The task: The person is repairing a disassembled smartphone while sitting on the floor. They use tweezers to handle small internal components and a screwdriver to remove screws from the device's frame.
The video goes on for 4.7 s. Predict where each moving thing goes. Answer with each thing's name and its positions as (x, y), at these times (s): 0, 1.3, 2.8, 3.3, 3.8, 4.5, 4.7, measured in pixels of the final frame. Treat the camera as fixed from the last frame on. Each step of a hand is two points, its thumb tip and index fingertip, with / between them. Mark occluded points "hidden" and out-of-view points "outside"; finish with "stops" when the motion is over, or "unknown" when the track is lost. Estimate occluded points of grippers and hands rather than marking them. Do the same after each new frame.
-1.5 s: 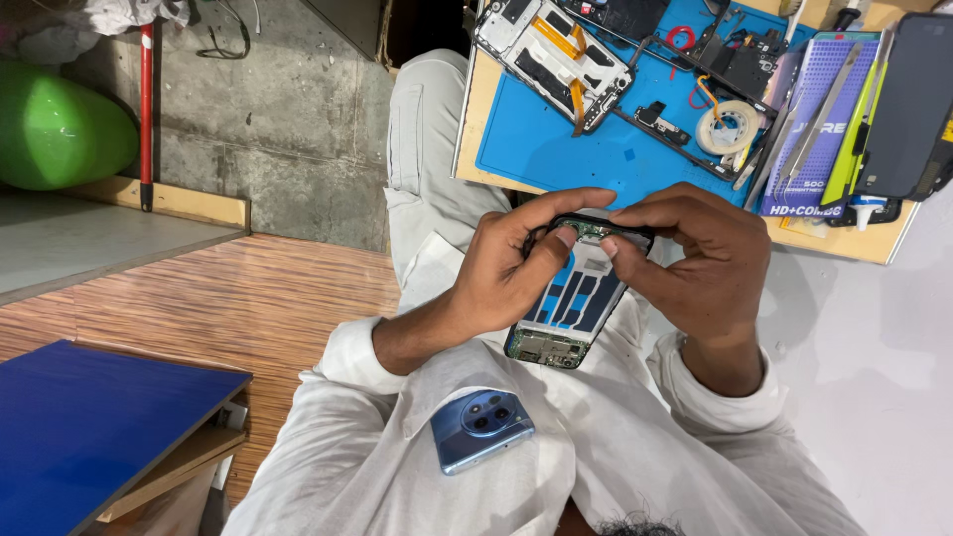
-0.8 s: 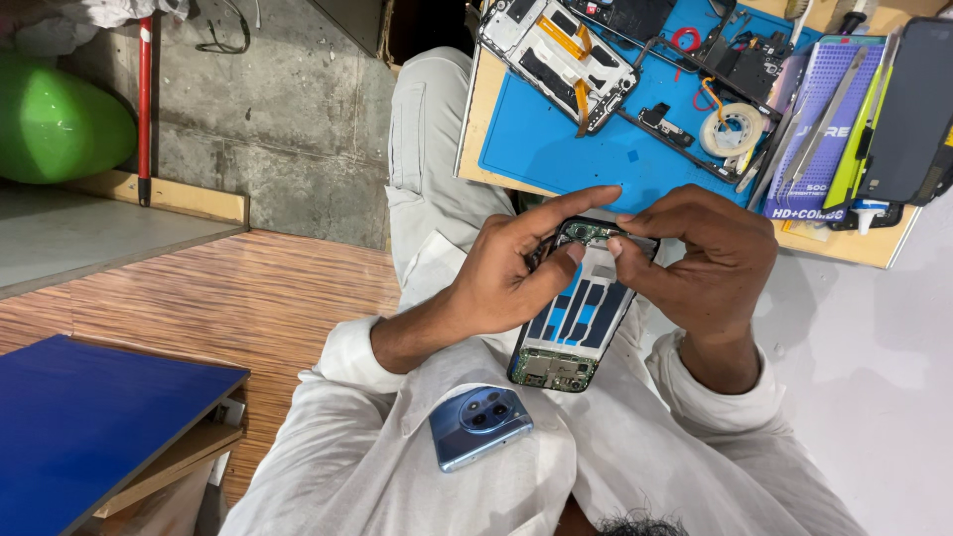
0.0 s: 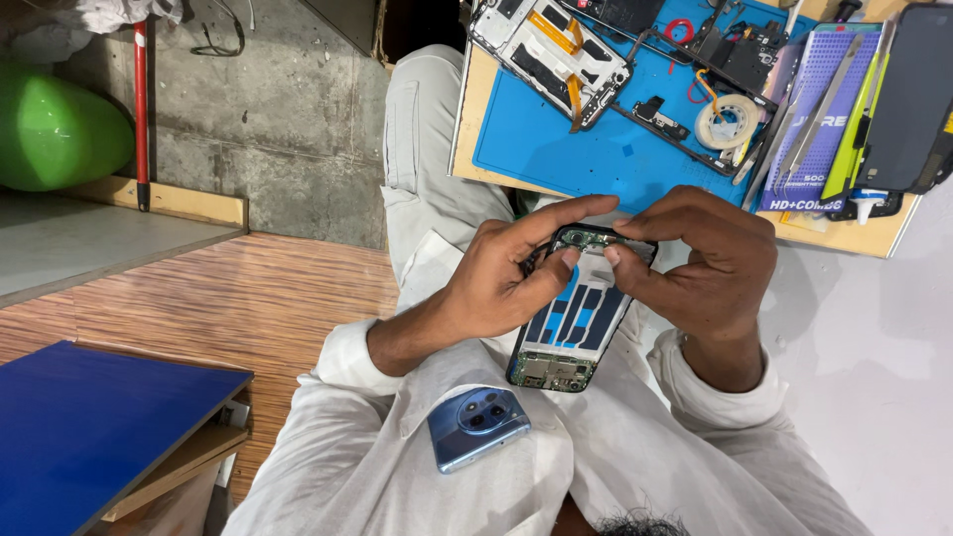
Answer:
phone frame with green motherboard and blue strips: (578, 308) (571, 304) (569, 299) (568, 295) (575, 292) (552, 277) (549, 282)
small green circuit board with thin black cable: (587, 238) (580, 239) (585, 224) (584, 204) (586, 194) (593, 183) (594, 187)
left hand: (568, 258)/(602, 197) (575, 248)/(603, 221) (565, 224)/(590, 198) (574, 200)/(596, 174) (573, 194)/(596, 171) (564, 187)/(600, 171) (567, 188)/(600, 174)
right hand: (611, 248)/(632, 224) (602, 251)/(621, 229) (612, 232)/(610, 205) (606, 205)/(608, 191) (606, 192)/(605, 182) (638, 172)/(614, 170) (636, 177)/(612, 172)

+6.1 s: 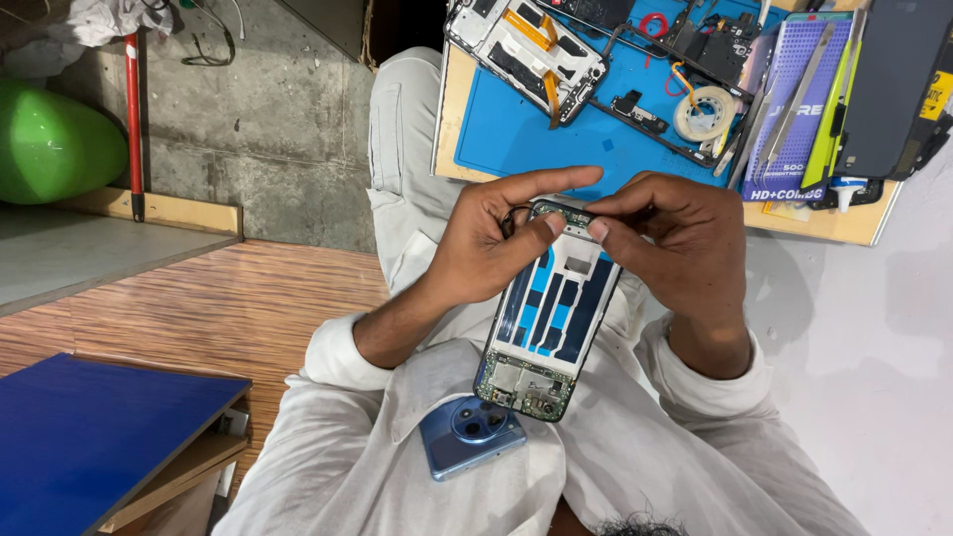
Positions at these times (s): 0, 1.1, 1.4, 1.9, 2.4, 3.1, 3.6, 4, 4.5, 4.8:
phone frame with green motherboard and blue strips: (551, 308) (560, 292) (560, 287) (536, 293) (525, 292) (491, 232) (498, 180) (442, 130) stops
small green circuit board with thin black cable: (573, 217) (573, 197) (583, 198) (609, 234) (638, 230) (623, 170) stops
left hand: (560, 224)/(588, 176) (556, 249)/(574, 167) (552, 251)/(572, 173) (550, 320)/(554, 200) (465, 212)/(541, 209) (473, 237)/(503, 169) (304, 144)/(445, 86) (445, 154)/(445, 131) (440, 149)/(428, 122) (439, 144)/(426, 118)
right hand: (594, 227)/(598, 212) (606, 202)/(613, 198) (620, 202)/(628, 196) (615, 232)/(625, 228) (657, 224)/(663, 218) (673, 164)/(685, 152) (589, 195)/(593, 144) (600, 108)/(608, 83) (576, 61)/(591, 27) (586, 60)/(593, 48)

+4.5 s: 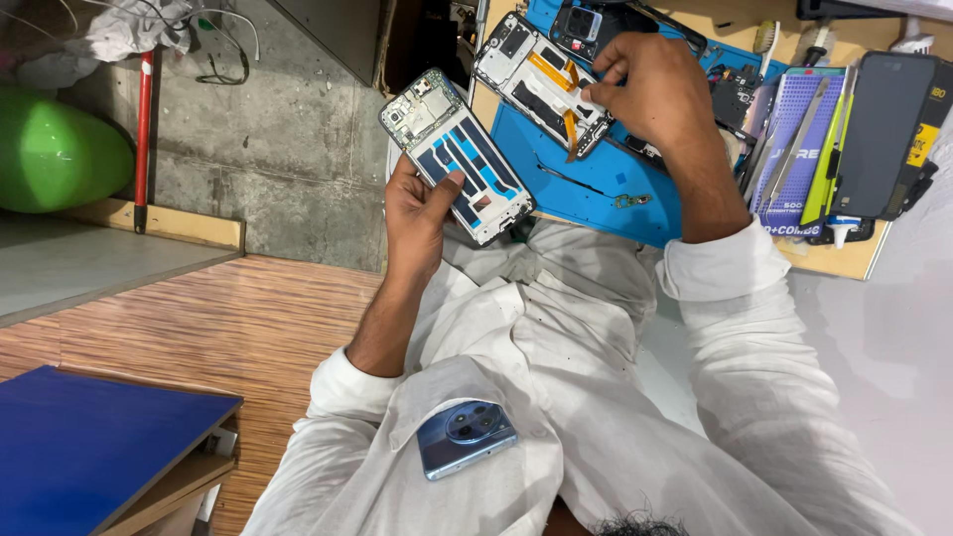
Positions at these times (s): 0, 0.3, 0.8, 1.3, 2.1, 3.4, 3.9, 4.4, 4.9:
phone frame with green motherboard and blue strips: (457, 156) (456, 152) (491, 150) (530, 137) (556, 134) (558, 134) (553, 141) stops
phone frame with orange flex cables: (545, 86) (556, 87) (625, 91) (682, 114) (703, 128) (705, 128) (688, 130) stops
left hand: (458, 173)/(448, 147) (457, 168)/(447, 143) (489, 170)/(489, 137) (522, 158)/(529, 121) (540, 160)/(544, 106) (546, 157)/(549, 100) (541, 158)/(541, 97) (539, 158)/(542, 106) (538, 158)/(541, 106)
right hand: (589, 97)/(603, 68) (598, 98)/(605, 87) (669, 129)/(672, 114) (702, 174)/(710, 155) (721, 182)/(733, 174) (721, 179)/(738, 171) stops

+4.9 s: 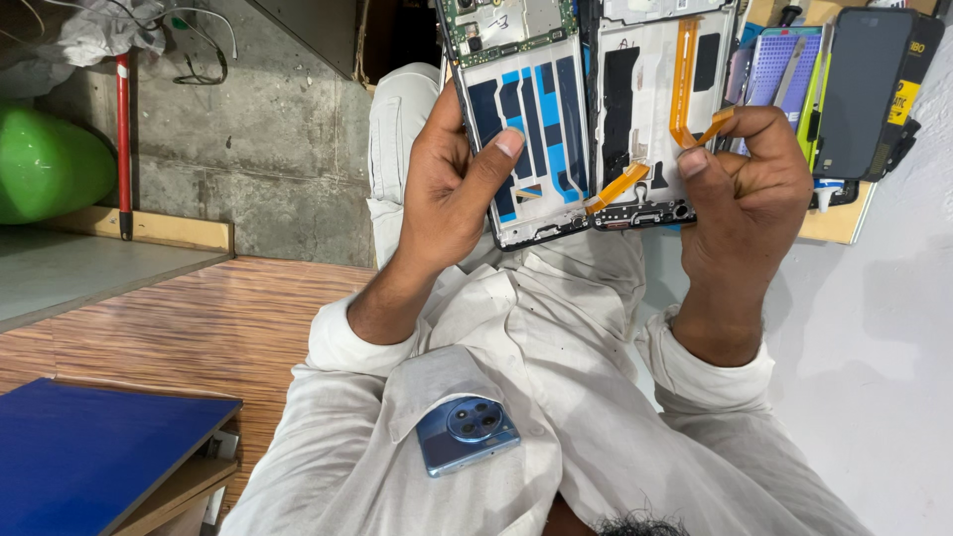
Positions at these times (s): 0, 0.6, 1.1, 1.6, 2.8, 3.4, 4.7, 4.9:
phone frame with green motherboard and blue strips: (520, 116) (519, 117) (526, 123) (523, 127) (514, 122) (504, 124) (493, 114) (495, 117)
phone frame with orange flex cables: (664, 95) (664, 96) (670, 98) (675, 101) (653, 102) (637, 108) (643, 88) (649, 89)
left hand: (509, 136)/(510, 82) (510, 139)/(511, 84) (514, 148)/(511, 85) (514, 169)/(506, 95) (507, 153)/(507, 91) (510, 150)/(517, 117) (515, 151)/(532, 122) (516, 151)/(542, 106)

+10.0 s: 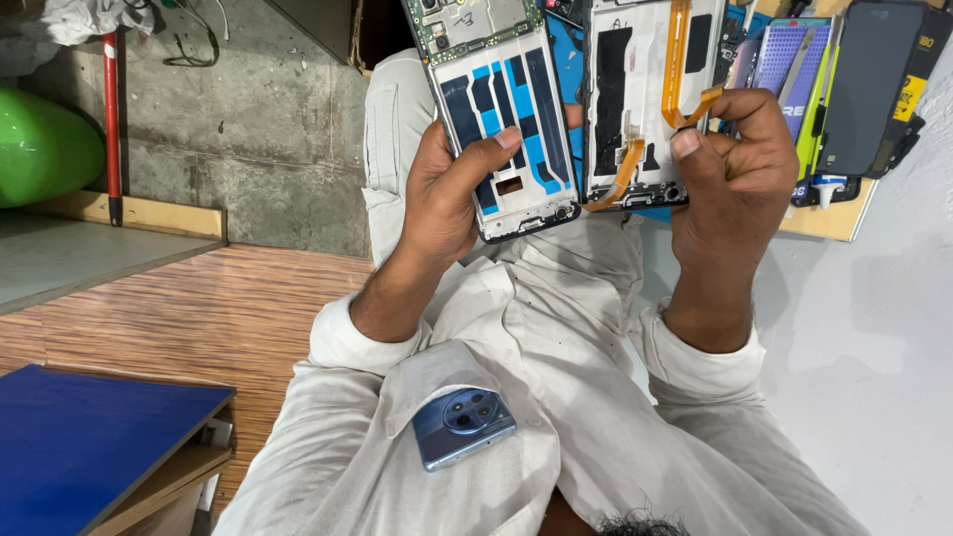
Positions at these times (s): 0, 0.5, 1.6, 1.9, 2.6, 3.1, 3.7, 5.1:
phone frame with green motherboard and blue strips: (491, 101) (494, 102) (481, 104) (409, 108) (468, 111) (486, 92) (508, 89) (503, 109)
phone frame with orange flex cables: (652, 79) (652, 78) (679, 75) (676, 85) (626, 82) (623, 88) (597, 91) hidden
metal tweezers: (797, 65) (797, 65) (797, 65) (797, 65) (797, 65) (797, 65) (797, 65) (767, 264)
left hand: (512, 138)/(538, 98) (511, 136)/(540, 96) (494, 129)/(522, 91) (411, 119)/(447, 94) (424, 112)/(499, 86) (440, 95)/(524, 80) (442, 74)/(557, 73) (463, 139)/(568, 55)
right hand: (685, 135)/(706, 129) (683, 133)/(707, 125) (715, 129)/(733, 116) (696, 137)/(702, 122) (618, 128)/(644, 112) (621, 135)/(636, 117) (762, 138)/(805, 118) (734, 260)/(746, 244)

